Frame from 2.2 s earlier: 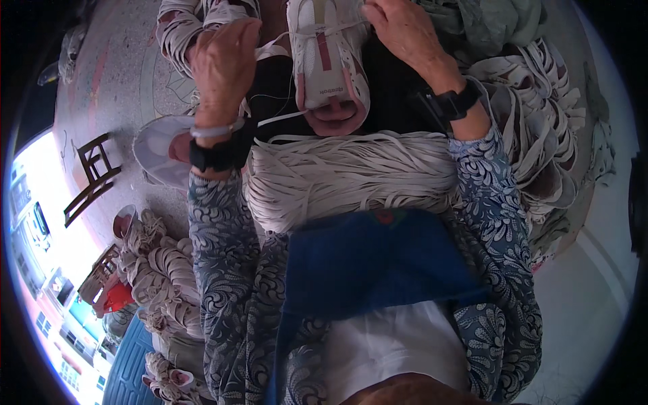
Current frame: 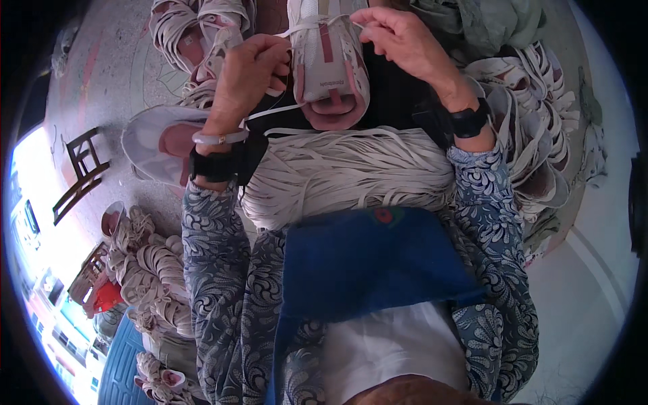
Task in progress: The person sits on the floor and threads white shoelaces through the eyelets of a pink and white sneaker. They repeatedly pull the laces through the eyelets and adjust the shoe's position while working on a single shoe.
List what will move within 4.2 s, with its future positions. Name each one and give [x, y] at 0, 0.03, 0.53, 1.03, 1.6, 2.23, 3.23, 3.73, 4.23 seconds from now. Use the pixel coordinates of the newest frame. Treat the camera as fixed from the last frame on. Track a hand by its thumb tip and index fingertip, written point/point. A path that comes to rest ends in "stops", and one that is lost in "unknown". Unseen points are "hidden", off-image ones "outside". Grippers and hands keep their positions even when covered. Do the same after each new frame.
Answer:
pink and white sneaker: [327, 51] [327, 51] [326, 53] [329, 53] [330, 54] [327, 51] [337, 45] [341, 45] [334, 48]
white shoelace: [322, 22] [322, 21] [317, 24] [321, 25] [322, 23] [323, 22] [329, 19] [338, 21] [331, 20]
left hand: [282, 44]/[286, 42] [285, 47]/[288, 45] [285, 29]/[285, 30] [289, 29]/[286, 29] [292, 25]/[288, 24] [300, 28]/[293, 23] [329, 42]/[315, 23] [339, 41]/[333, 34] [323, 40]/[317, 36]
right hand: [365, 28]/[362, 28] [362, 29]/[359, 28] [348, 31]/[357, 33] [347, 24]/[351, 26] [345, 23]/[349, 22] [340, 39]/[353, 14] [354, 37]/[354, 27] [360, 39]/[353, 25] [360, 38]/[360, 21]

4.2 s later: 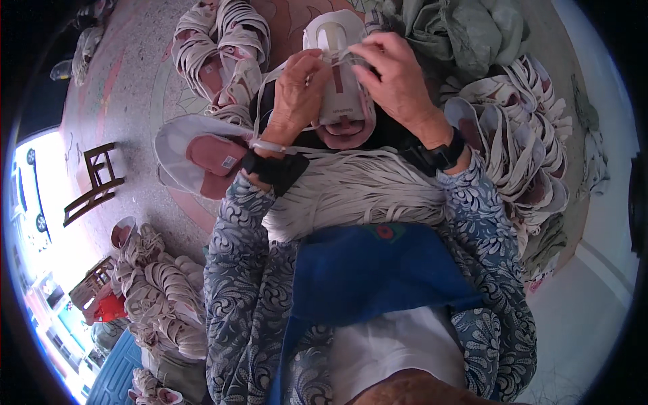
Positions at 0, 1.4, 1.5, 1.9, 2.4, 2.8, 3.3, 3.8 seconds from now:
white shoelace: [335, 55] [319, 58] [329, 55] [322, 60] [316, 64] [330, 164] [404, 153] [388, 145]
left hand: [329, 72]/[324, 69] [309, 72]/[310, 59] [309, 71]/[309, 62] [304, 70]/[307, 57] [311, 72]/[313, 60] [327, 84]/[343, 107] [452, 277]/[456, 273] [316, 81]/[313, 82]
right hand: [359, 70]/[358, 54] [329, 68]/[328, 66] [326, 70]/[326, 69] [322, 75]/[330, 69] [319, 70]/[328, 70] [345, 299]/[362, 288] [391, 100]/[365, 119] [401, 185]/[394, 195]

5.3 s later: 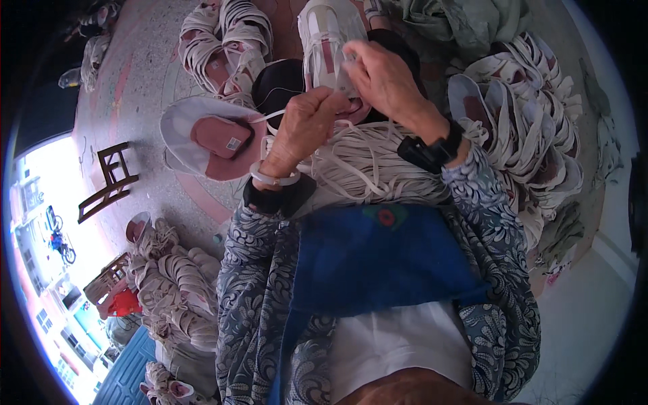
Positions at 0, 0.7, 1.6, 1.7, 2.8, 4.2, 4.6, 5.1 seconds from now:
white shoelace: [338, 86] [342, 100] [309, 64] [310, 62] [325, 49] [325, 46] [317, 48] [324, 46]
left hand: [343, 98]/[349, 110] [353, 126]/[353, 161] [182, 155]/[202, 163] [168, 161]/[185, 166] [161, 269]/[159, 263] [249, 52]/[255, 43] [283, 78]/[286, 65] [293, 69]/[297, 69]
right hand: [350, 63]/[351, 53] [346, 56]/[351, 49] [393, 56]/[388, 62] [394, 54]/[388, 59] [437, 35]/[440, 42] [371, 82]/[363, 66] [349, 89]/[343, 82] [403, 21]/[412, 29]

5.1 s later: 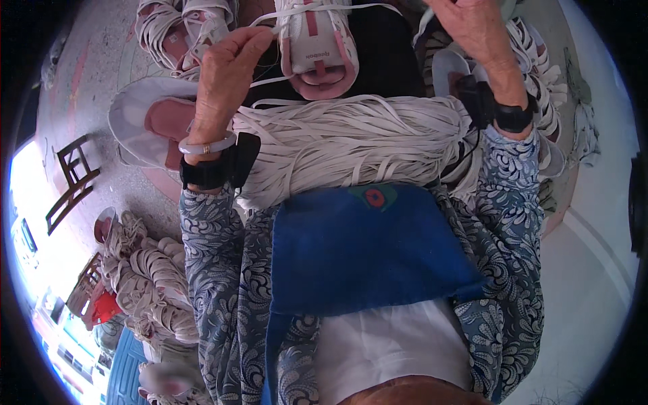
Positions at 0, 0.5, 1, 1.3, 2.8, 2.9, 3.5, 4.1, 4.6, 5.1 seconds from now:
white shoelace: [306, 9] [306, 9] [389, 115] [350, 56] [330, 17] [341, 26] [323, 29] [304, 15] stops
left hand: [264, 36]/[267, 36] [257, 14]/[260, 11] unknown
right hand: outside outside [439, 180]/[408, 144] [386, 237]/[370, 207] unknown

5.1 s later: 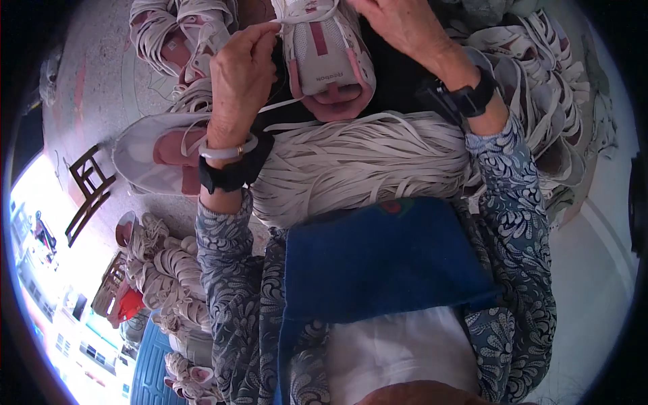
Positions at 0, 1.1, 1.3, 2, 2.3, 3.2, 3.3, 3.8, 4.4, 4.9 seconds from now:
pink and white sneaker: [325, 45] [317, 48] [320, 48] [327, 43] [328, 40] [313, 35] [314, 34] [306, 37] [336, 42] [336, 42]
white shoelace: [309, 16] [308, 18] [307, 18] [316, 13] [313, 9] [290, 18] [292, 18] [283, 24] [389, 86] [430, 118]
left hand: [272, 35]/[276, 29] [273, 14]/[273, 22] [266, 25]/[267, 23] [289, 38]/[287, 21] [290, 31]/[283, 16] [286, 30]/[281, 21] [287, 30]/[281, 21] [273, 37]/[259, 27] [427, 185]/[448, 163] [403, 225]/[406, 210]
right hand: outside [346, 14]/[358, 16] [337, 15]/[357, 14] [362, 24]/[351, 15] [350, 31]/[336, 16] [299, 31]/[306, 23] [302, 31]/[308, 21] [304, 34]/[312, 32] [467, 92]/[429, 105] [447, 152]/[431, 164]

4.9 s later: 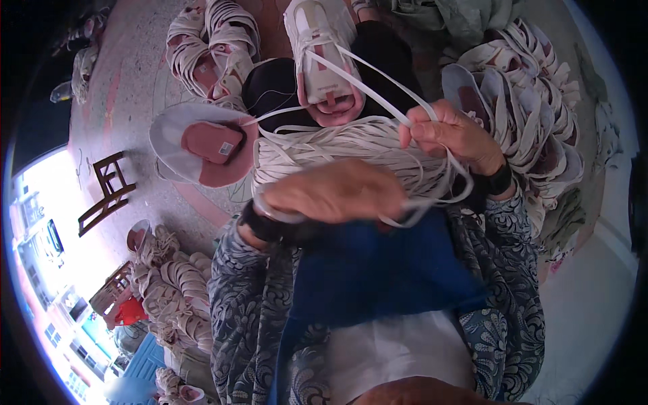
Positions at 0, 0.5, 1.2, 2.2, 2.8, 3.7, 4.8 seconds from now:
white shoelace: [397, 106] [350, 117] [320, 109] [322, 77] [341, 95] [314, 71] [309, 51]
left hand: [384, 204]/[389, 195] [300, 46]/[294, 37] [303, 73]/[308, 73] [319, 95]/[327, 115] [302, 108]/[317, 113] [168, 141]/[187, 144] [150, 171]/[143, 157]
right hand: [412, 130]/[405, 148] [345, 143]/[346, 159] [314, 175]/[318, 170] [332, 42]/[340, 37] [351, 56]/[357, 52] [386, 70]/[379, 69] [413, 20]/[413, 21]

